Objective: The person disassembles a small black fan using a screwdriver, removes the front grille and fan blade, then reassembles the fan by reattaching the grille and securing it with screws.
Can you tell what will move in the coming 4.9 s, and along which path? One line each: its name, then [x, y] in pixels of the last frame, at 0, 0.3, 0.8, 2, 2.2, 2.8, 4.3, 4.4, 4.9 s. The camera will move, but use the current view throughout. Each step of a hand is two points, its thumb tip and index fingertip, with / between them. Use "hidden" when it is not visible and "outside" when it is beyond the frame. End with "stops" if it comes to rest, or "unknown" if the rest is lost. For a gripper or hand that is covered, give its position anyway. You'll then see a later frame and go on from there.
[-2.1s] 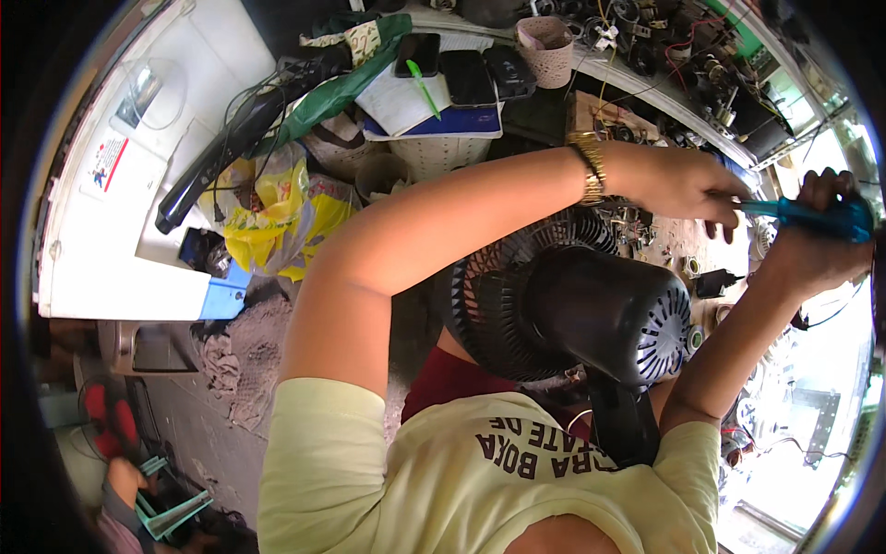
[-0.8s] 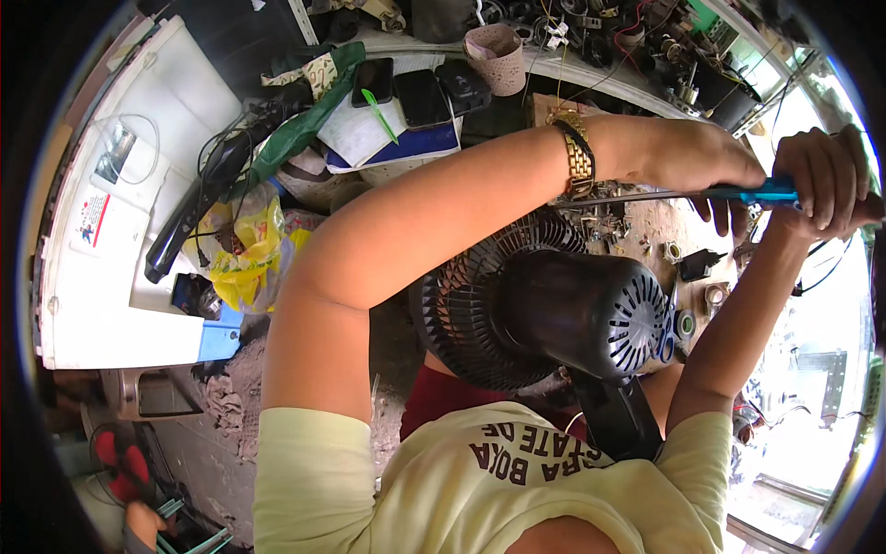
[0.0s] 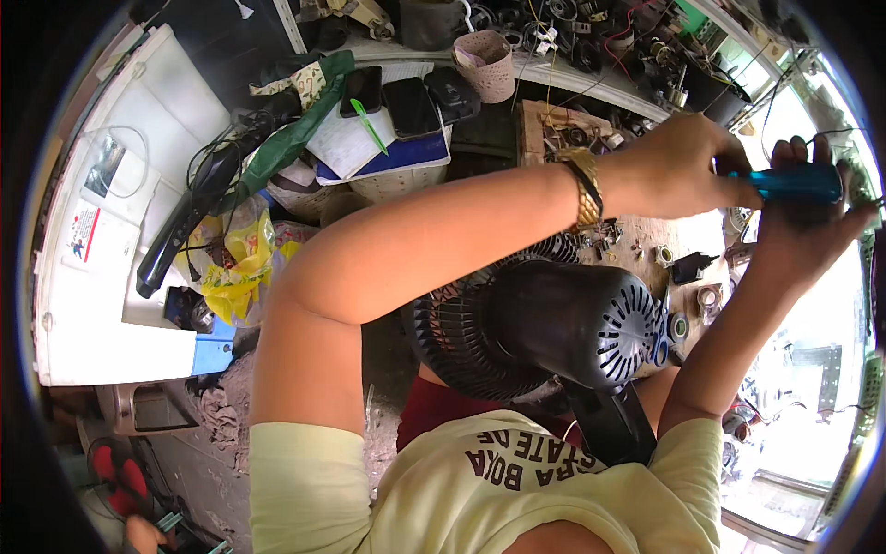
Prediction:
long screwdriver with blue handle: [748, 181] [733, 194] [736, 178] [709, 192] [754, 194] [698, 192] [724, 236] [724, 238] [732, 256]
left hand: [751, 213]/[739, 185] [758, 246]/[726, 231] [758, 212]/[748, 208] [764, 191]/[753, 204] [759, 225]/[743, 196] [755, 170]/[748, 173] [456, 207]/[479, 212] [459, 209]/[477, 212] [451, 210]/[472, 213]

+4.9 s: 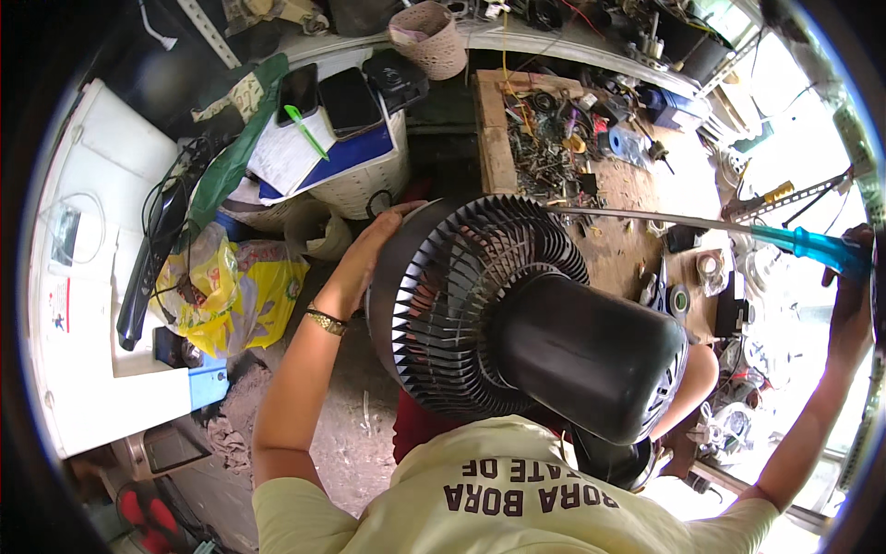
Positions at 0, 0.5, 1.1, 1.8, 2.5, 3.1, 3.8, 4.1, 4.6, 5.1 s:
long screwdriver with blue handle: [734, 227] [733, 249] [733, 335] [732, 375] [741, 388] [751, 352] [756, 353] [753, 347] [750, 331] [757, 330]
small black fan: [515, 321] [520, 325] [560, 341] [573, 363] [578, 369] [544, 349] [554, 353] [561, 353] [570, 339] [577, 334]
round grey front fan grille: [372, 294] [375, 291] [435, 301] [459, 267] [459, 249] [408, 265] [404, 245] [413, 246] [471, 273] [470, 265]
left hand: [399, 212]/[426, 208] [407, 236]/[428, 210] [440, 251]/[455, 223] [351, 260]/[365, 224] [343, 303]/[343, 244] [394, 363]/[382, 305] [347, 304]/[399, 267] [390, 209]/[463, 193] [541, 189]/[604, 209] [548, 188]/[598, 197]
right hand: [872, 268]/[857, 224] [794, 276]/[781, 216] [721, 295]/[689, 306] [739, 335]/[706, 338] [739, 351]/[708, 355] [701, 289]/[681, 305] [698, 283]/[670, 283] [698, 278]/[668, 281] [713, 286]/[675, 266] [649, 443]/[721, 345]

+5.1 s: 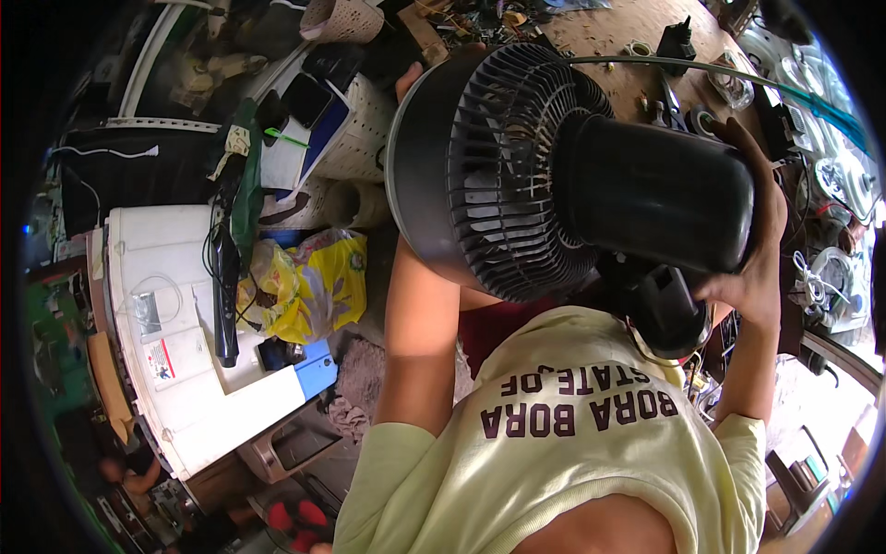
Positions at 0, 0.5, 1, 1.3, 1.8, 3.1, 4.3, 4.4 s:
small black fan: [556, 180] [548, 191] [519, 175] [598, 168] [619, 148] [596, 196] [621, 184] [619, 191]
round grey front fan grille: [393, 159] [400, 183] [335, 188] [468, 165] [554, 133] [537, 108] [552, 111] [552, 113]
left hand: [419, 65]/[480, 43] [413, 62]/[459, 36] [380, 60]/[409, 34] [485, 34]/[500, 20] [540, 8]/[558, 18] [561, 182]/[538, 103] [624, 243]/[559, 200] [620, 241]/[554, 203]
right hand: [684, 288]/[737, 134] [721, 257]/[743, 133] [733, 234]/[729, 103] [743, 208]/[732, 135] [668, 187]/[641, 81] [609, 226]/[558, 156] [644, 179]/[577, 116] [640, 185]/[570, 121]

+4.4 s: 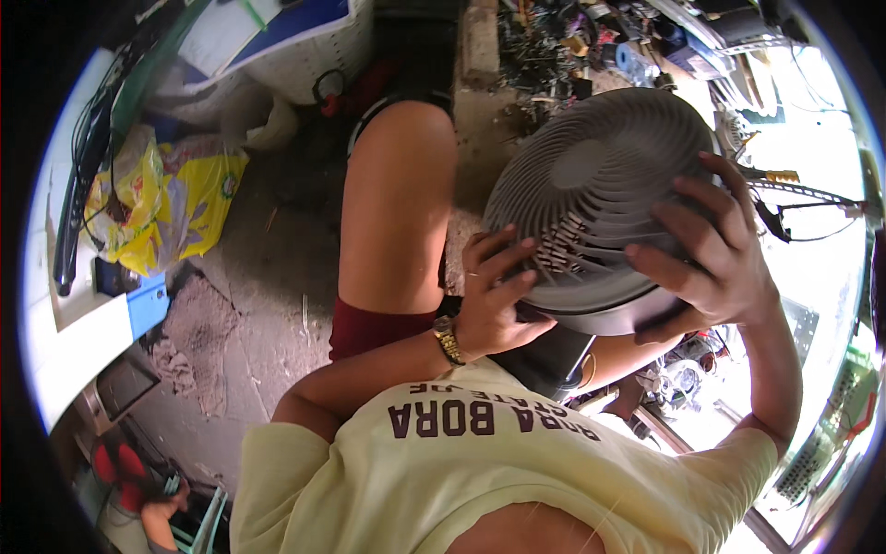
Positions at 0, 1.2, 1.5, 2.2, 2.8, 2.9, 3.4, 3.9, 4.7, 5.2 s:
small black fan: [609, 305] [537, 248] [568, 258] [574, 265] [587, 272] [586, 269] [548, 235] [570, 253] [566, 250] [518, 218]
round grey front fan grille: [592, 191] [331, 105] [388, 120] [415, 122] [458, 117] [454, 111] [443, 101] [406, 84] [396, 84] [421, 75]
left hand: [553, 315]/[536, 273] [270, 234]/[321, 176] [307, 173]/[386, 147] [488, 44]/[507, 82] [482, 67]/[524, 100] [500, 48]/[530, 86] [575, 37]/[601, 64] [548, 44]/[552, 34] [542, 49]/[544, 41] [556, 50]/[562, 49]
right hand: [642, 324]/[637, 246] [638, 357]/[648, 264] [659, 344]/[668, 264] [649, 346]/[673, 271] stops

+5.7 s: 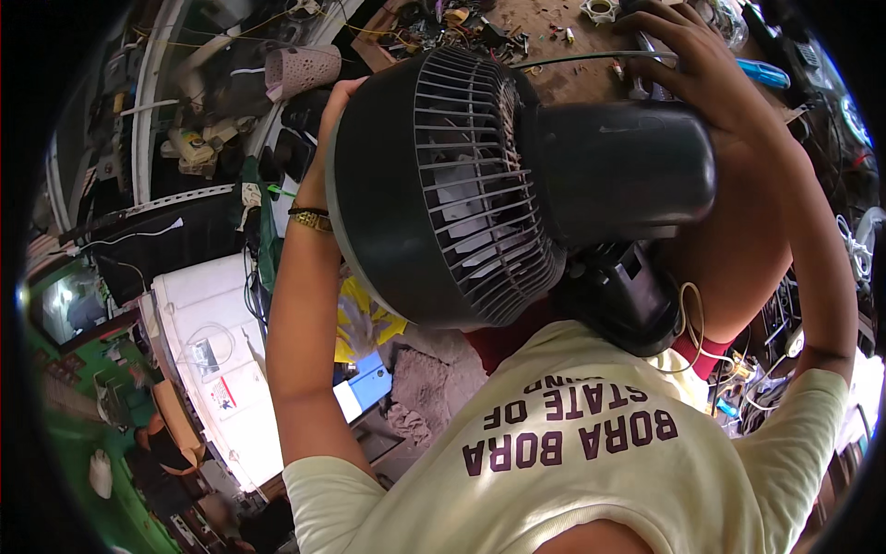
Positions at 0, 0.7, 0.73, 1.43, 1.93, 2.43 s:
long screwdriver with blue handle: [662, 54] [660, 56] [661, 56] [653, 45] [642, 48] [636, 44]
round grey front fan grille: [331, 201] [331, 208] [332, 207] [327, 212] [322, 219] [323, 220]
left hand: [370, 97]/[381, 84] [380, 101]/[376, 88] [380, 100]/[377, 88] [379, 99]/[379, 90] [333, 99]/[362, 77] [307, 161]/[344, 88]
right hand: [639, 55]/[624, 20] [604, 61]/[583, 49] [603, 62]/[582, 49] [581, 59]/[571, 47] [574, 63]/[561, 53] [572, 60]/[561, 48]

